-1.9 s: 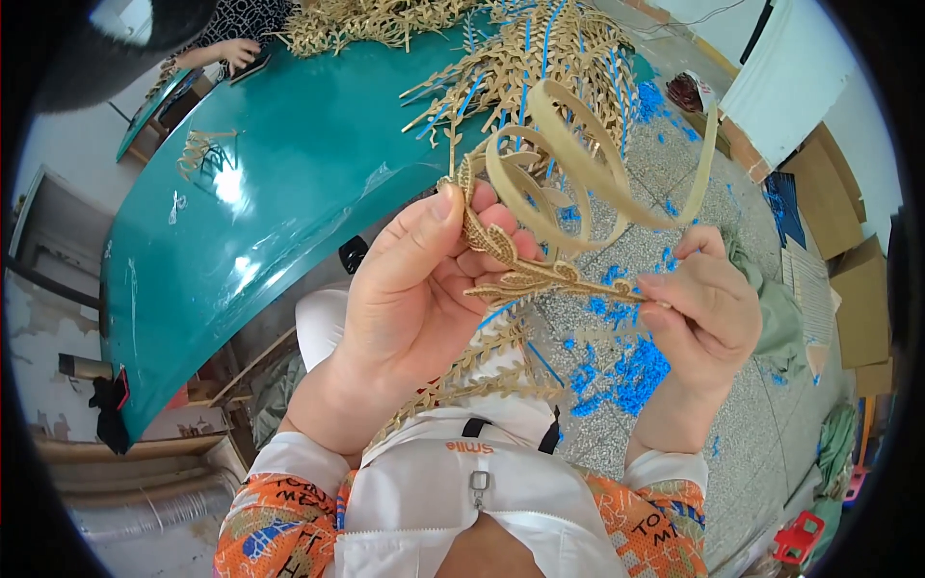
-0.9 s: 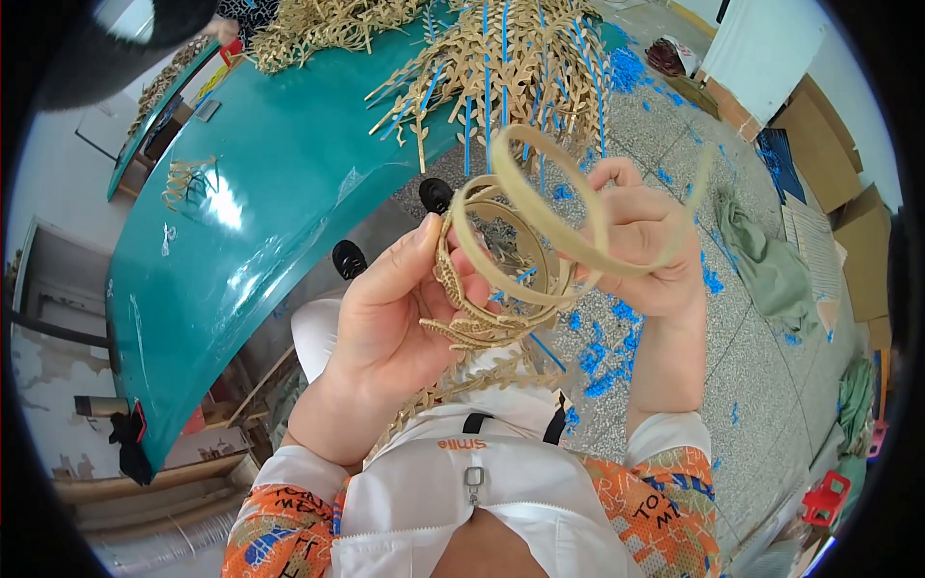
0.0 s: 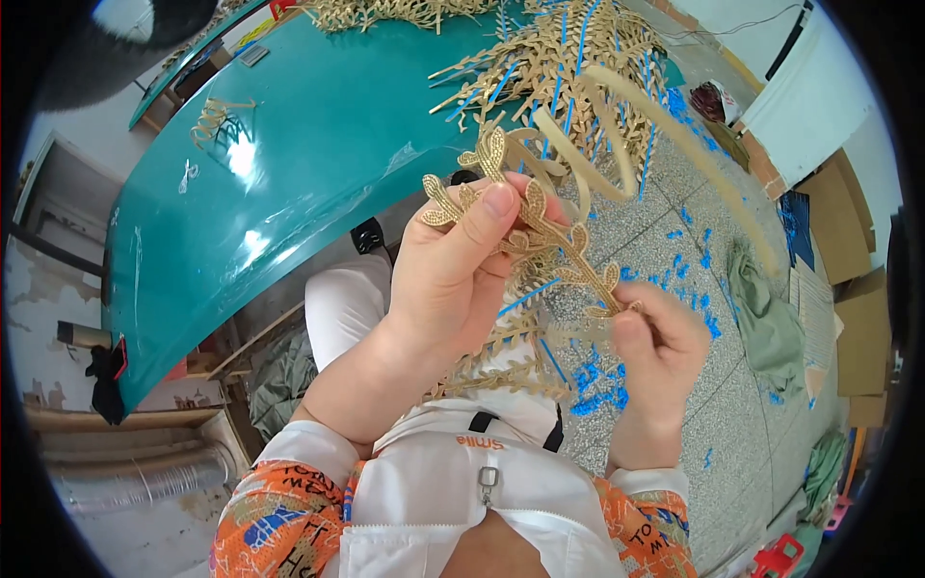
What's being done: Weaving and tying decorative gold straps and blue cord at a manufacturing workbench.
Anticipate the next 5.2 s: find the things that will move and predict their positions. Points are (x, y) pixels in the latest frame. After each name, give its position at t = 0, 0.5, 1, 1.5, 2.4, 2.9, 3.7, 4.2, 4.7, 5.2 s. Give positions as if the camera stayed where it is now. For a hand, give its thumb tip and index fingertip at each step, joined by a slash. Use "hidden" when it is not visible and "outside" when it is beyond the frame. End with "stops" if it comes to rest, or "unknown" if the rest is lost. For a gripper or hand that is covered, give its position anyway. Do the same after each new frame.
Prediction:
coiled gold leaf-pattern strap: (542, 202) (536, 221) (557, 253) (572, 242) (621, 263) (621, 284) (638, 323) (589, 326) (540, 310) (552, 245)
left hand: (497, 197)/(524, 185) (454, 196)/(495, 196) (463, 212)/(508, 225) (504, 274)/(497, 236) (610, 292)/(609, 280) (596, 319)/(602, 296) (581, 378)/(611, 354) (513, 368)/(532, 358) (473, 323)/(493, 320) (535, 307)/(544, 248)
right hand: (601, 329)/(613, 287) (618, 310)/(630, 277) (613, 288)/(613, 257) (602, 268)/(605, 260) (718, 299)/(702, 298) (724, 300)/(706, 274) (721, 278)/(708, 245) (659, 286)/(625, 256) (592, 288)/(578, 257) (557, 289)/(562, 257)

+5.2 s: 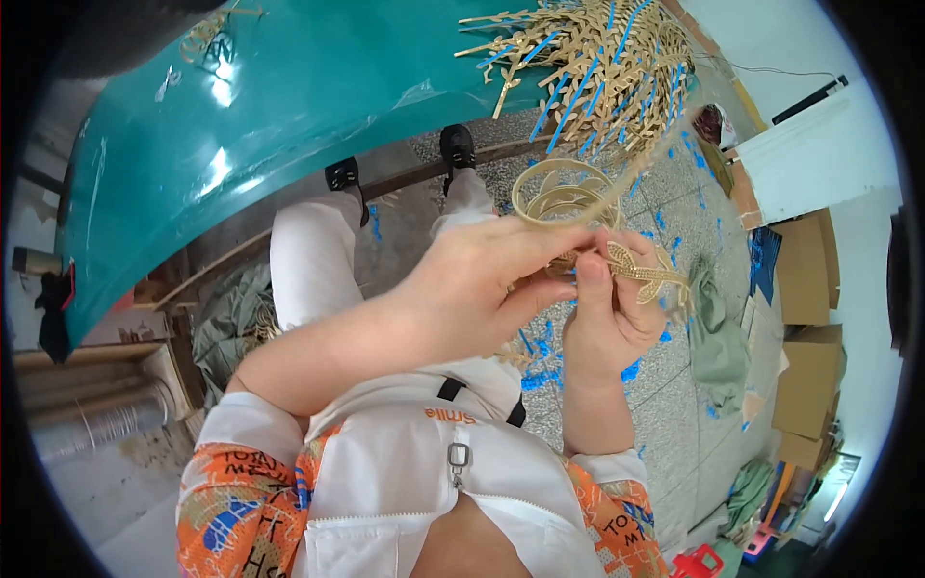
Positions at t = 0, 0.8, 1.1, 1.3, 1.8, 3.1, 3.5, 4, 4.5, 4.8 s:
coiled gold leaf-pattern strap: (585, 224) (570, 323) (574, 315) (580, 310) (548, 306) (555, 287) (552, 282) (545, 275) (552, 235) (542, 267)
left hand: (555, 283)/(582, 225) (515, 331)/(533, 308) (494, 356)/(516, 334) (485, 365)/(514, 347) (451, 340)/(475, 330) (523, 299)/(534, 280) (502, 316)/(523, 294) (474, 312)/(506, 285) (525, 278)/(551, 215) (512, 286)/(523, 262)
right hand: (578, 269)/(590, 237) (746, 351)/(737, 258) (728, 267)/(698, 198) (698, 251)/(649, 187) (628, 219)/(555, 199) (676, 334)/(675, 268) (658, 236)/(642, 208) (610, 244)/(578, 209) (539, 267)/(566, 209) (649, 279)/(685, 204)

